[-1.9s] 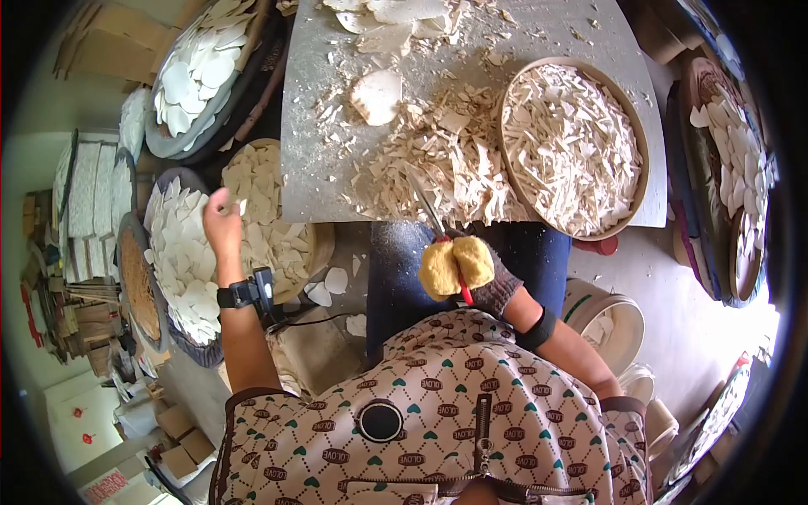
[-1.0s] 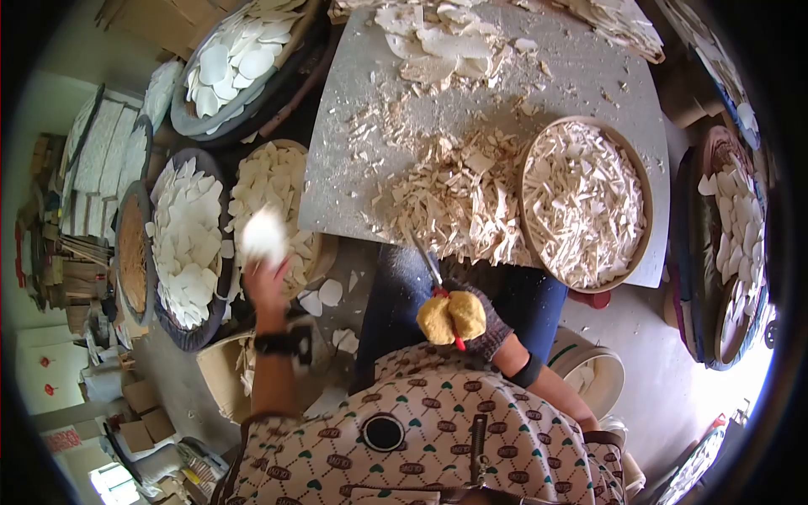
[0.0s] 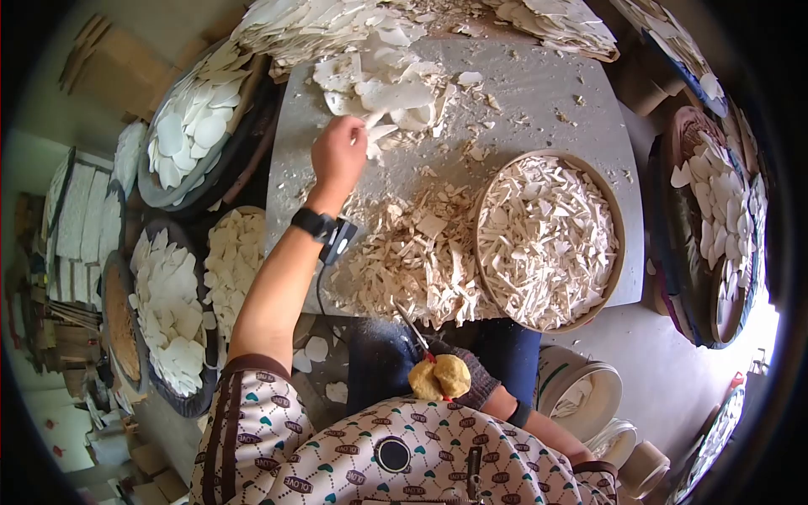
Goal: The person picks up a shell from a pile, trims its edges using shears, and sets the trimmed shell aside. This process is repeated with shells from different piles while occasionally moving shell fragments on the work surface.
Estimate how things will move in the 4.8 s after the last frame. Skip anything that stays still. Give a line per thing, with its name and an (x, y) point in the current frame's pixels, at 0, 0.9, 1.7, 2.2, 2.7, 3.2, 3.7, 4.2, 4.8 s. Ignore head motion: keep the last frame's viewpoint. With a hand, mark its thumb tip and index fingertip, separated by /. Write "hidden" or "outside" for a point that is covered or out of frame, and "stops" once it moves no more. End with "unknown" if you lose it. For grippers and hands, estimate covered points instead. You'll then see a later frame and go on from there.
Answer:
red shears with yellow padded handles: (429, 357) (423, 358) (413, 351) (420, 348) (423, 329) (431, 315) (425, 337) (425, 335) (415, 322)
rough brown-edged shell slice: (375, 131) (343, 300) (347, 284) (390, 289) (404, 286) (378, 271) (389, 296) (387, 286) (379, 290)
left hand: (363, 132)/(358, 127) (325, 309)/(322, 286) (337, 303)/(314, 274) (381, 302)/(363, 267) (393, 300)/(382, 262) (376, 277)/(373, 246) (385, 303)/(376, 274) (382, 292)/(378, 270) (370, 294)/(365, 267)
right hand: (436, 371)/(427, 368) (432, 368)/(420, 366) (425, 361)/(411, 360) (424, 367)/(413, 358) (411, 360)/(408, 346) (412, 349)/(414, 331) (412, 362)/(406, 353) (414, 362)/(410, 351) (403, 350)/(394, 341)

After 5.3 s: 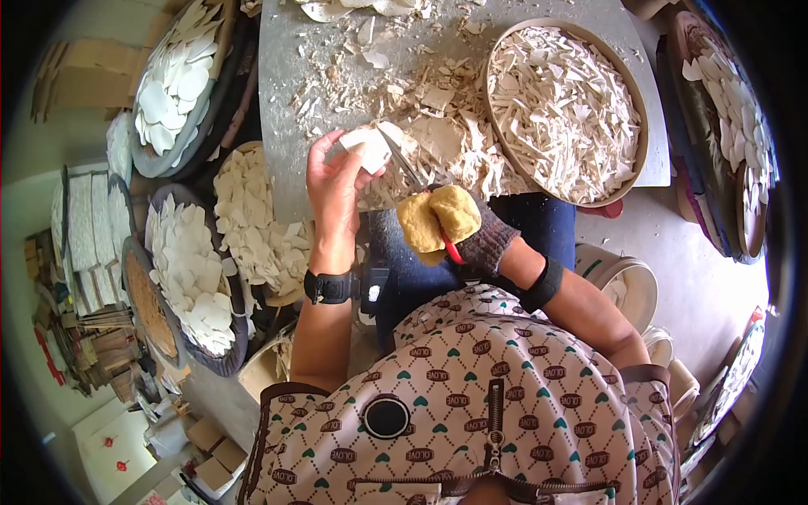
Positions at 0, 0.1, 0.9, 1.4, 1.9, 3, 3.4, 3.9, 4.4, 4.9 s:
red shears with yellow padded handles: (427, 192) (428, 193) (430, 193) (422, 268) (446, 290) (448, 273) (471, 244) (470, 244) (481, 239) (494, 223)
brown-edged shell offcut: (437, 136) (437, 136) (437, 136) (437, 136) (407, 99) hidden hidden hidden hidden hidden
large white shell slice: hidden hidden hidden hidden outside outside outside outside (374, 81) (400, 145)
left hand: (361, 148)/(345, 130) (361, 149)/(346, 130) (373, 153)/(374, 139) (262, 190)/(251, 177) (393, 112)/(390, 103) (251, 214)/(254, 203) (354, 24)/(355, 15) outside (353, 103)/(343, 82) (349, 144)/(358, 130)
right hand: (417, 233)/(409, 219) (421, 229)/(409, 220) (427, 222)/(415, 214) (431, 290)/(417, 272) (438, 305)/(430, 294) (445, 275)/(435, 279) (464, 256)/(454, 245) (468, 243)/(461, 246) (483, 236)/(473, 240) (501, 240)/(484, 230)

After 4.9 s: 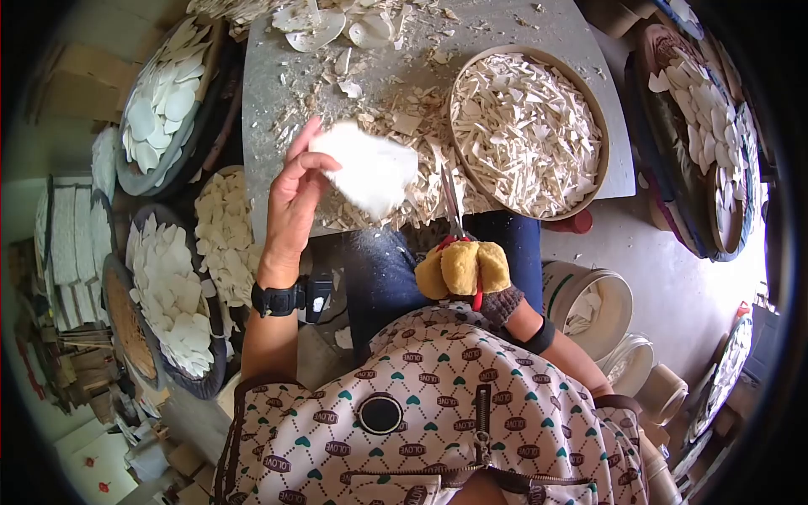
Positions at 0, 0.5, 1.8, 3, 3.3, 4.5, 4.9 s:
red shears with yellow padded handles: (458, 240) (448, 246) (424, 237) (413, 202) (417, 208) (420, 224) (426, 221)
large white shell slice: (366, 168) (348, 159) (380, 170) (369, 176) (373, 206) (366, 200) (363, 194)
left hand: (322, 166)/(330, 154) (328, 177)/(303, 150) (364, 184)/(332, 156) (363, 178)/(342, 142) (368, 203)/(356, 158) (352, 226)/(339, 192) (345, 218)/(335, 190)
right hand: (465, 255)/(449, 247) (464, 251)/(449, 248) (436, 250)/(416, 245) (404, 236)/(395, 221) (409, 245)/(398, 229) (418, 254)/(403, 241) (413, 259)/(405, 243)

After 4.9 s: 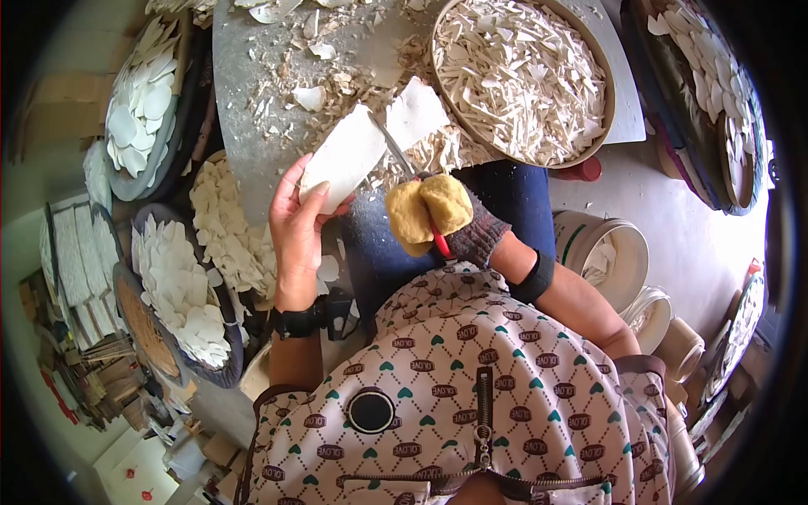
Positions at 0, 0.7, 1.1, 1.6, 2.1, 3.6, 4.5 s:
red shears with yellow padded handles: (418, 179) (401, 201) (399, 200) (403, 198) (401, 186) (406, 183) (457, 238)
large white shell slice: (343, 158) (314, 152) (313, 146) (325, 150) (339, 153) (344, 182) hidden
left hand: (326, 187)/(313, 158) (297, 152)/(269, 146) (312, 148)/(276, 138) (324, 150)/(293, 129) (340, 156)/(309, 129) (339, 180)/(335, 152) unknown
right hand: (407, 223)/(397, 206) (404, 222)/(394, 219) (398, 227)/(389, 220) (398, 228)/(392, 217) (393, 221)/(385, 209) (400, 224)/(387, 213) (433, 264)/(434, 255)

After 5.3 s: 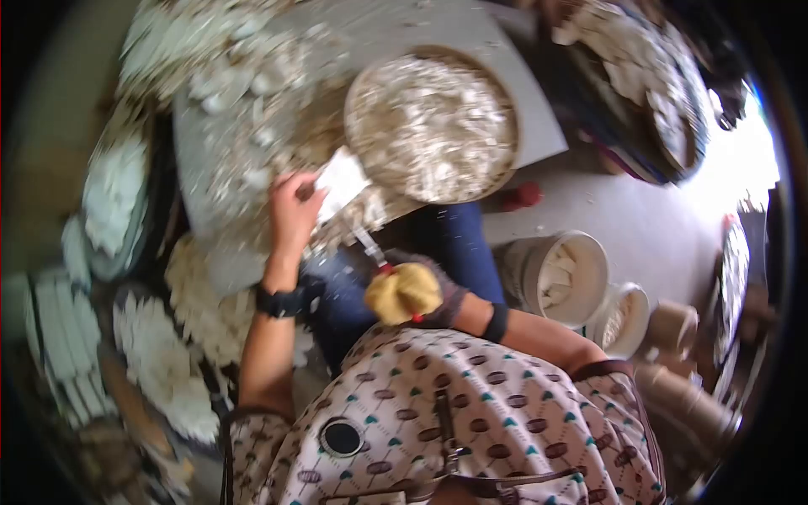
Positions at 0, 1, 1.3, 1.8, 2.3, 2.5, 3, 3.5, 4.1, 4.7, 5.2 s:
red shears with yellow padded handles: (386, 269) (359, 240) (365, 240) (364, 241) (360, 238) (359, 248) (346, 240) (333, 262) (336, 280) (350, 254) (343, 248)
angular white shell offcut: (340, 183) (309, 217) (318, 217) (315, 217) (313, 225) (290, 216) (302, 238) (254, 267) hidden hidden hidden
small white shell fragment: (256, 178) (256, 178) (256, 178) (256, 178) (256, 178) (256, 178) (256, 178) (256, 178) (256, 178) (277, 201) (294, 219)
left hand: (325, 194)/(313, 181) (304, 226)/(297, 201) (313, 226)/(308, 200) (310, 226)/(304, 207) (306, 230)/(295, 210) (282, 221)/(257, 207) (296, 235)/(296, 217) (250, 277)/(249, 268) (208, 226)/(212, 223) (271, 206)/(269, 197) (294, 223)/(280, 211)
right hand: (395, 256)/(381, 273) (359, 272)/(350, 264) (363, 285)/(356, 264) (368, 260)/(358, 259) (370, 248)/(355, 248) (358, 286)/(351, 273) (352, 262)/(342, 258) (341, 279)/(335, 278) (348, 304)/(338, 290) (360, 256)/(350, 261) (344, 278)/(336, 267)

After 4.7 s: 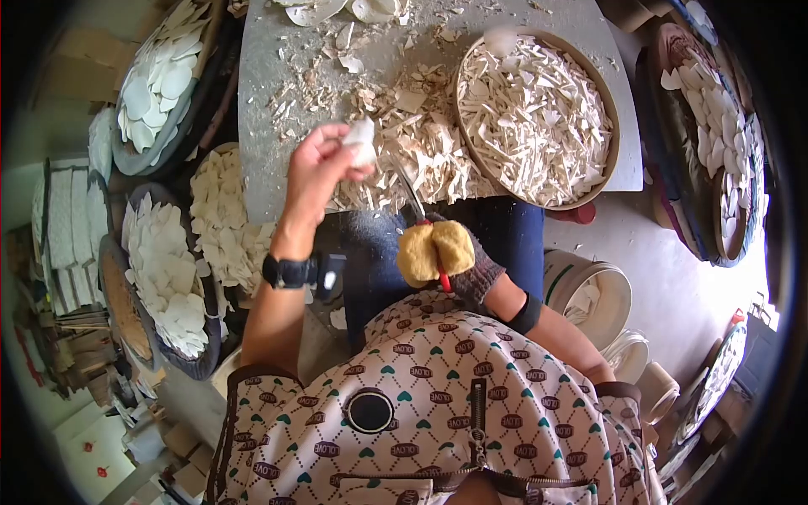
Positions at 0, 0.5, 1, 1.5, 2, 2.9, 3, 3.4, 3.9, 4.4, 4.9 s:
red shears with yellow padded handles: (424, 223) (422, 216) (421, 218) (421, 213) (417, 215) (409, 241) (412, 242) (435, 238) (427, 247) (437, 237) (432, 238)
small white shell fragment: (360, 141) (373, 166) (376, 163) (383, 170) (376, 163) hidden hidden hidden hidden hidden hidden
oval white shell slice: (375, 8) (375, 8) (375, 8) (375, 8) (375, 8) (375, 8) (375, 8) outside (351, 49) (349, 56) (349, 56)
narrow white shell fragment: hidden hidden hidden hidden hidden hidden hidden hidden hidden (338, 113) (342, 180)
left hand: (355, 145)/(353, 134) (374, 172)/(360, 153) (371, 167)/(365, 151) (379, 169)/(371, 162) (370, 167)/(365, 155) (230, 140)/(228, 129) (282, 78)/(284, 71) (395, 10)/outside (336, 72)/(353, 58) (322, 123)/(333, 109) (339, 180)/(337, 154)
right hand: (435, 229)/(422, 232) (413, 249)/(405, 234) (411, 260)/(407, 238) (410, 257)/(409, 236) (405, 251)/(401, 238) (413, 263)/(406, 257) (414, 270)/(407, 257) (447, 243)/(435, 241) (426, 268)/(418, 267) (446, 258)/(430, 252) (441, 244)/(430, 243)

